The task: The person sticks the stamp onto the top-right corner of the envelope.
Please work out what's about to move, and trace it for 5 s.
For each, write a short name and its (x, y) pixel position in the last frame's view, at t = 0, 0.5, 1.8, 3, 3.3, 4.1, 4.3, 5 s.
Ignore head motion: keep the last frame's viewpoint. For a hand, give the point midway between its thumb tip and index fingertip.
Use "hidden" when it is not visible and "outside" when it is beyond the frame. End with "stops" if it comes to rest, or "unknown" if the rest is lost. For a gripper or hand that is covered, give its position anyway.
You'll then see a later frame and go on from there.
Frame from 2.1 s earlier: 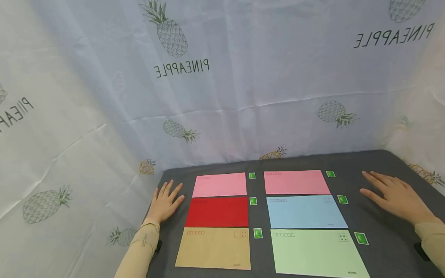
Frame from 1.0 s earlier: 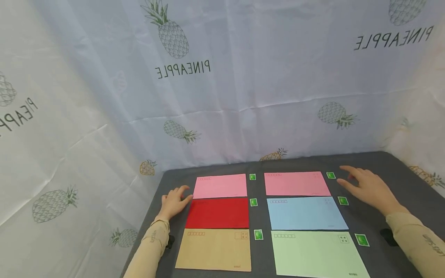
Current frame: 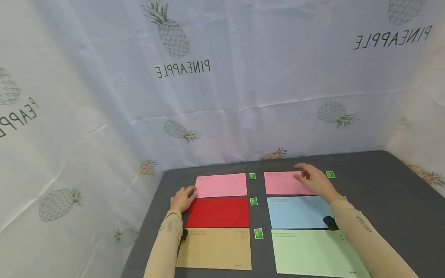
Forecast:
green postage stamp: (252, 176) (252, 176) (252, 176) (252, 176) (252, 177) (250, 175) (244, 175) (237, 178)
right hand: (294, 173) (278, 174) (261, 176) (256, 176) (255, 176) (252, 175) (247, 174) (243, 177)

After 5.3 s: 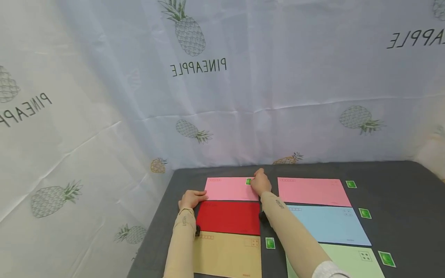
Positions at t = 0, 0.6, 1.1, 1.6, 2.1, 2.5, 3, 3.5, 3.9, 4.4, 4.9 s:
left hand: (205, 196) (205, 195) (204, 195) (205, 196) (205, 195) (205, 196) (206, 194) (221, 186) (232, 182) (251, 184) (269, 186)
right hand: (255, 180) (253, 179) (252, 178) (252, 180) (252, 181) (251, 180) (251, 179) (252, 175) (261, 175) (279, 177) (296, 181)

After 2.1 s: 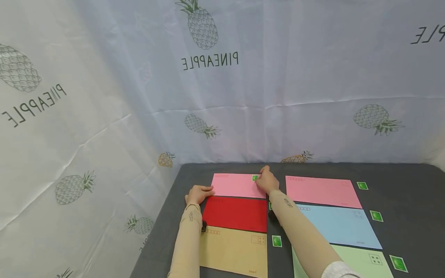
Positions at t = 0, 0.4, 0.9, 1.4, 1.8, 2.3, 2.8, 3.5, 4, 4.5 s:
left hand: (212, 191) (213, 191) (214, 190) (229, 182) (240, 179) (260, 181) (278, 184) (289, 190) (292, 190) (294, 191)
right hand: (260, 178) (259, 177) (260, 176) (261, 173) (270, 173) (288, 176) (306, 180) (341, 183) (360, 183) (370, 184)

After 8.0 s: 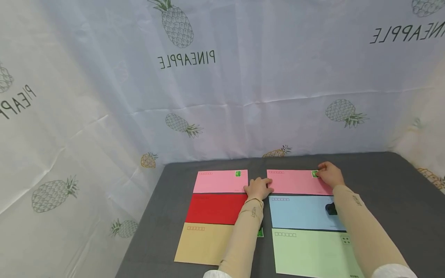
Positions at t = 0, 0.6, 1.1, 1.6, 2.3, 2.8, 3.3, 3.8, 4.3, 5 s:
left hand: (273, 186) (273, 186) (273, 186) (273, 186) (273, 185) (273, 183) (275, 179) (267, 175) (254, 175) (226, 183)
right hand: (321, 171) (322, 169) (322, 170) (324, 170) (333, 168) (330, 166) (321, 164) (306, 163) (287, 165) (265, 177)

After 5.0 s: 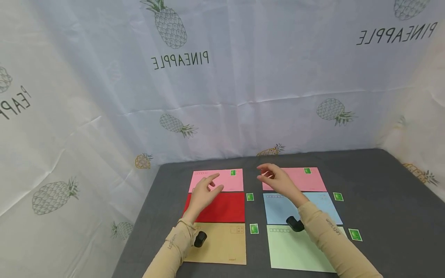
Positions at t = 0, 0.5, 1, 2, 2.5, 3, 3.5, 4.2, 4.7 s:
green postage stamp: (250, 197) (250, 197) (250, 197) (250, 197) (250, 196) (250, 197) (250, 197) (249, 195) (240, 194)
left hand: (221, 182) (204, 192) (189, 202) (186, 214) stops
right hand: (259, 175) (252, 185) (249, 192) (249, 198) (250, 198) (250, 198) (252, 198) (250, 195) (242, 193)

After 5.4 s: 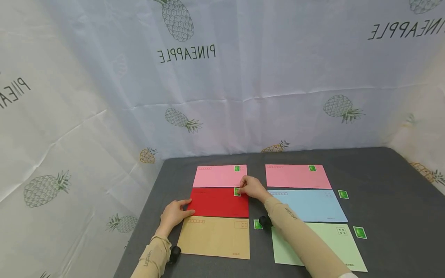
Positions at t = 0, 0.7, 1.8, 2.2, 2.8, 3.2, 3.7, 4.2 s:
left hand: (191, 208) (191, 208) (191, 208) (191, 208) (191, 205) (200, 200) (221, 194) (249, 194)
right hand: (239, 192) (238, 192) (239, 194) (238, 195) (238, 191) (239, 190) (251, 192) (263, 196)

